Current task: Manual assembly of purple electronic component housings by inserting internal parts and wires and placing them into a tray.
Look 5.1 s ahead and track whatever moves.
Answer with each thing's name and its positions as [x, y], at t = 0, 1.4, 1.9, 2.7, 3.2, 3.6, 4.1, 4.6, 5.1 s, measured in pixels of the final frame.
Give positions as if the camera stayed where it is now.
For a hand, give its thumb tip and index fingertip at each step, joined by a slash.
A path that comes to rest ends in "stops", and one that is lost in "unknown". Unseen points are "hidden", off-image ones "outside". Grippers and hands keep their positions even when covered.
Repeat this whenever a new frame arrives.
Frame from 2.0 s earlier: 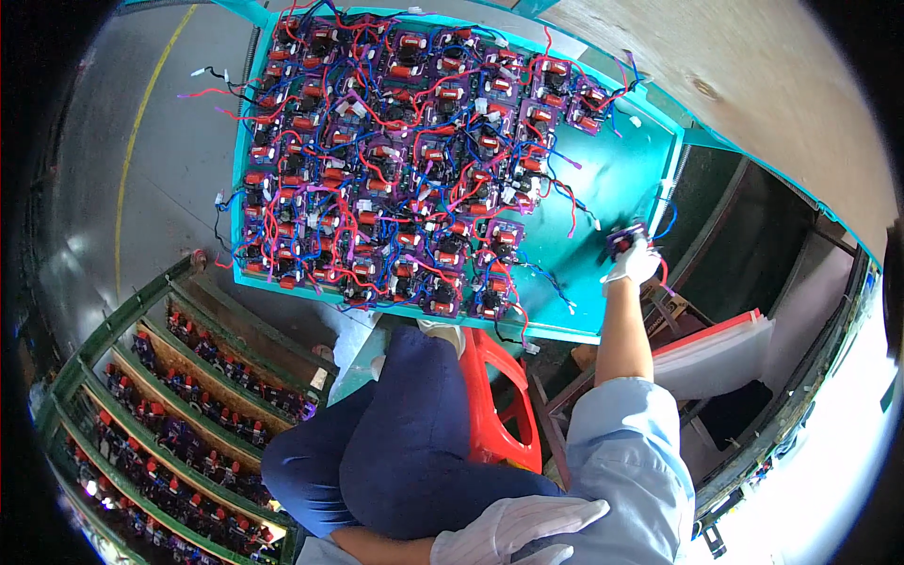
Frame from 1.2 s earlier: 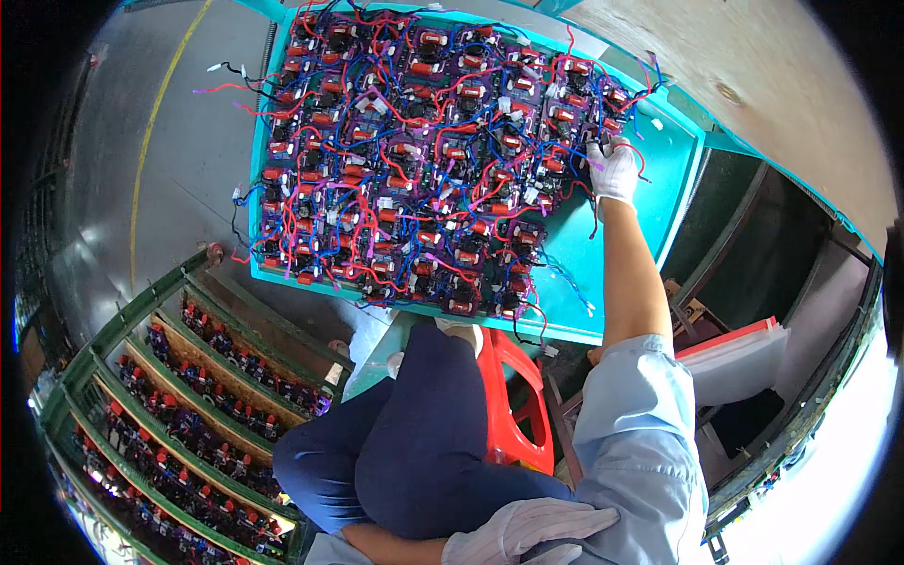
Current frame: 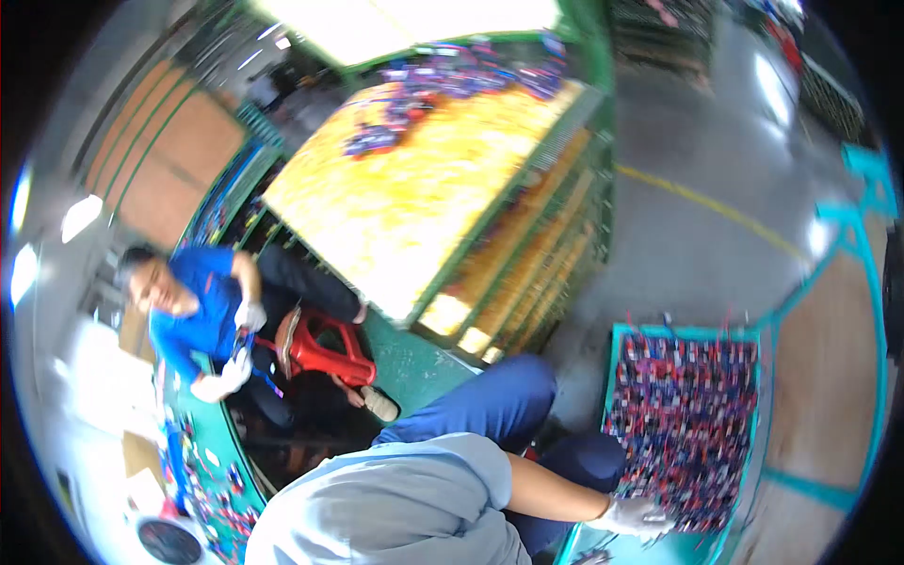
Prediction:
purple circuit board with wires: hidden [496, 78] [528, 53] [464, 373] [476, 497] [477, 494] [477, 463] [486, 483] [513, 474]
left hand: [667, 522]/[654, 532] [500, 122]/[494, 114] [546, 69]/[535, 33] [434, 325]/[478, 317] [471, 466]/[501, 485] [471, 468]/[504, 476] [457, 420]/[471, 414] [464, 464]/[470, 461] [495, 436]/[511, 436]
right hand: [621, 541]/[627, 537] [661, 473]/[674, 463] [643, 485]/[655, 479] [559, 369]/[525, 328] [549, 493]/[532, 452] [533, 499]/[533, 451] [480, 494]/[499, 485] [543, 479]/[526, 430] [495, 489]/[564, 440]

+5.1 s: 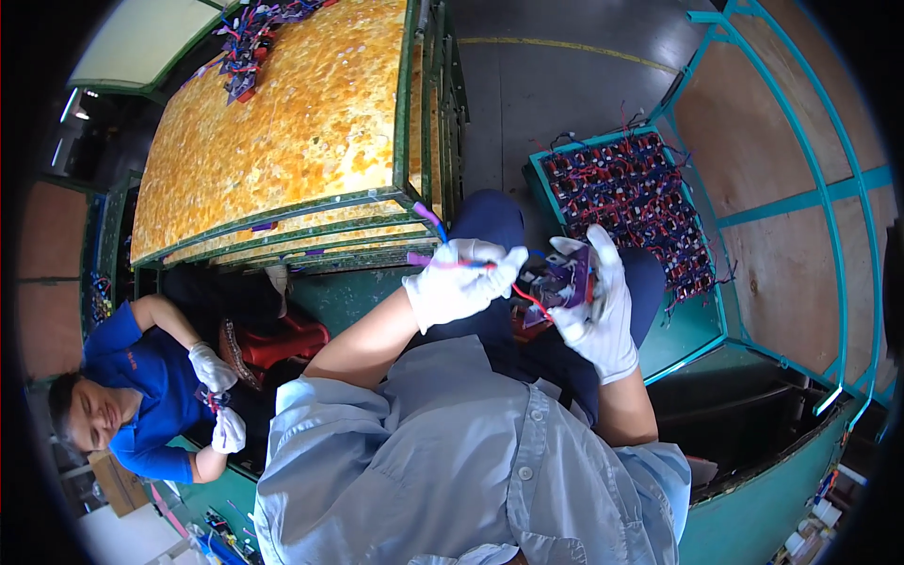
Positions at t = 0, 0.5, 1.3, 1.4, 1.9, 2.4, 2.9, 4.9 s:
purple circuit board with wires: [559, 281] [548, 253] [571, 325] [561, 335] [555, 339] [563, 337] [579, 357] [608, 324]
left hand: [511, 270]/[525, 261] [530, 248]/[550, 228] [511, 234]/[519, 182] [533, 252]/[556, 202] [551, 245]/[541, 257] [538, 279]/[531, 305] [527, 254]/[561, 205] [570, 248]/[615, 279]
right hand: [550, 309]/[578, 233] [543, 305]/[555, 263] [572, 288]/[578, 293] [574, 301]/[576, 304] [552, 299]/[565, 298] [558, 277]/[552, 276] [575, 299]/[576, 298] [625, 278]/[636, 262]

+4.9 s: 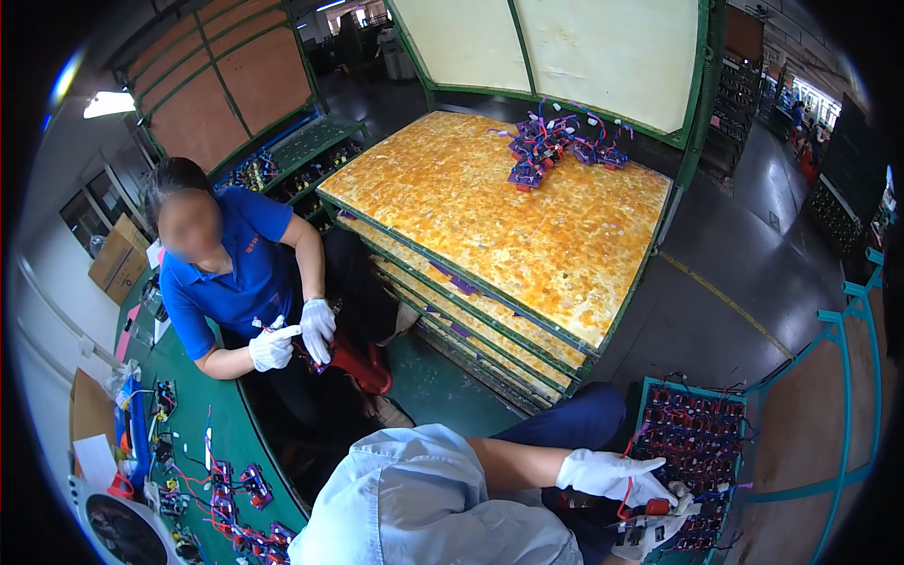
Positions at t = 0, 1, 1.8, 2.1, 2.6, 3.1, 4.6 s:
purple circuit board with wires: [647, 517] [603, 517] [622, 478] [619, 502] [597, 454] [616, 478] [632, 493]
left hand: [656, 456]/[666, 492] [644, 501]/[623, 526] [647, 429]/[644, 456] [622, 397]/[608, 455] [593, 416]/[589, 424] [621, 437]/[613, 450] [625, 471]/[640, 474]
right hand: [674, 494]/[687, 486] [644, 488]/[655, 481] [594, 488]/[652, 453] [628, 494]/[642, 474] [623, 449]/[637, 424] [642, 477]/[657, 451] [639, 501]/[661, 482]

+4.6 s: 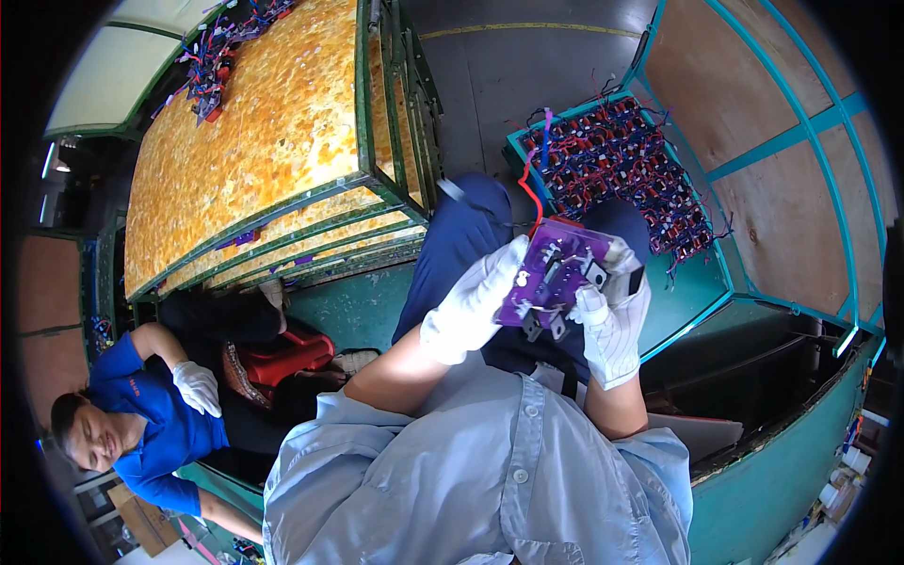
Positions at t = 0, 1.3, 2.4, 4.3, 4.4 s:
purple circuit board with wires: [555, 277] [538, 224] [543, 232] [543, 226] [545, 216]
small flat metal tool: [634, 281] [599, 289] [646, 269] [634, 259] [637, 252]
left hand: [517, 264]/[547, 247] [539, 262]/[482, 169] [461, 222]/[493, 186] [494, 223]/[495, 184] [500, 221]/[501, 178]
right hand: [568, 285]/[585, 235] [546, 278]/[572, 216] [605, 265]/[580, 223] [606, 254]/[569, 222] [604, 245]/[569, 218]

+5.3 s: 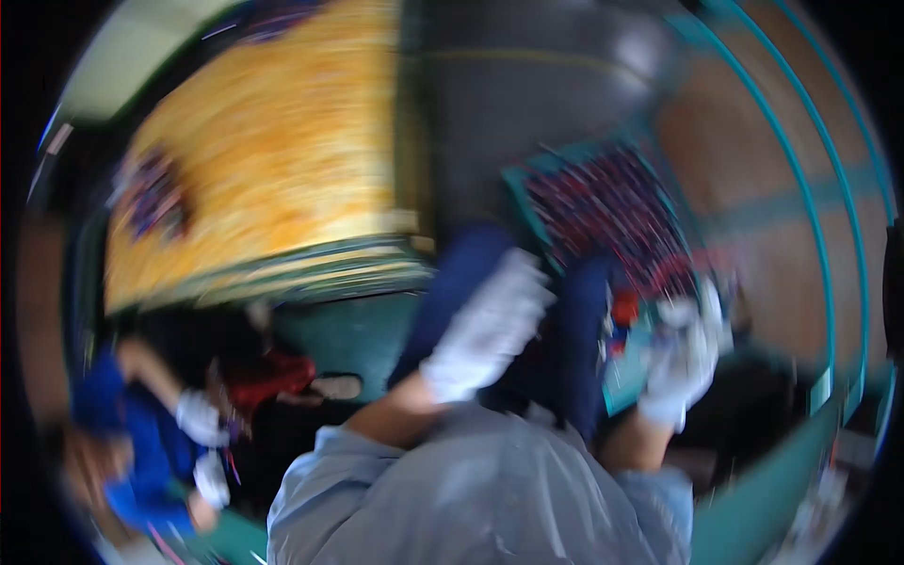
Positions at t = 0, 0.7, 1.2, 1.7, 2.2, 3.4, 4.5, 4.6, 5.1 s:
purple circuit board with wires: [631, 319] [635, 366] [652, 347] [656, 329] hidden hidden hidden hidden hidden
purple circuit board with wires: hidden hidden hidden hidden hidden outside [249, 102] [250, 106] [264, 161]
purple circuit board with wires: hidden hidden hidden hidden hidden [305, 26] [316, 97] [302, 113] [279, 197]
left hand: [527, 322]/[544, 299] [282, 204]/[277, 172] [269, 207]/[291, 171] [313, 190]/[293, 166] [360, 191]/[345, 189] outside [284, 70]/[289, 61] [258, 97]/[264, 86] [217, 132]/[241, 154]
right hand: [668, 322]/[683, 292] [640, 365]/[646, 371] [667, 352]/[672, 356] [662, 337]/[670, 331] [564, 224]/[571, 214] [527, 80]/[533, 59] [571, 189]/[562, 155] [600, 206]/[590, 167] [636, 274]/[625, 250]

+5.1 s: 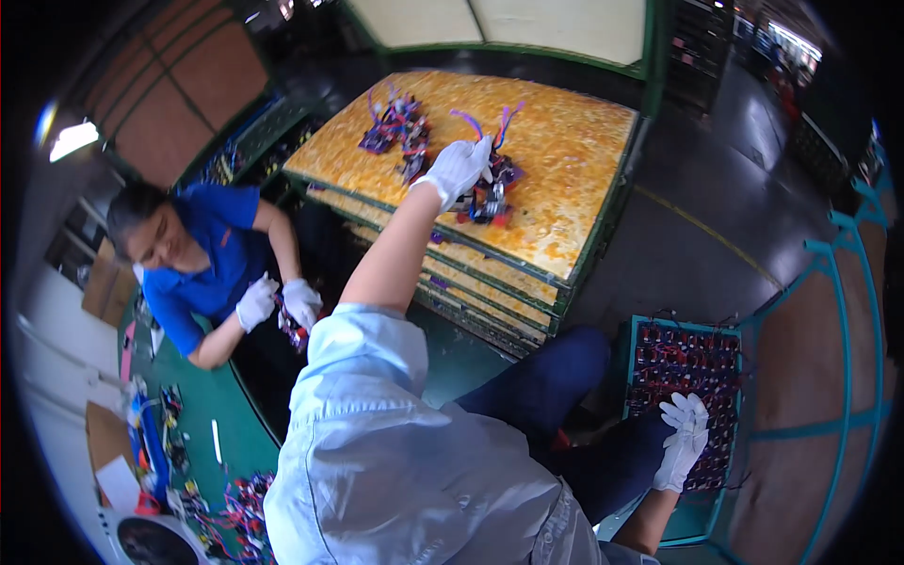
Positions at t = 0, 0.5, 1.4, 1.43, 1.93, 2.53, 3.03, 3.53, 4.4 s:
purple circuit board with wires: [496, 175] [591, 304] [607, 412] [608, 413] [605, 422] [580, 442] [576, 435] [572, 420] [593, 416]
purple circuit board with wires: [483, 206] [517, 175] stops
small flat metal tool: hidden hidden hidden hidden [627, 453] [622, 405] [618, 408] hidden hidden
left hand: [481, 131]/[481, 157] [578, 205]/[602, 242] [611, 373]/[646, 353] [615, 375]/[651, 356] [587, 409]/[597, 401] [545, 445]/[566, 434] [553, 425]/[573, 411] [592, 381]/[580, 391] [584, 386]/[616, 373]
right hand: [691, 411]/[692, 392] [653, 401]/[647, 379] [630, 430]/[626, 396] [632, 431]/[628, 396] [589, 454]/[635, 393] [609, 425]/[573, 388] [603, 425]/[574, 393] [568, 431]/[584, 397] [596, 438]/[631, 403]

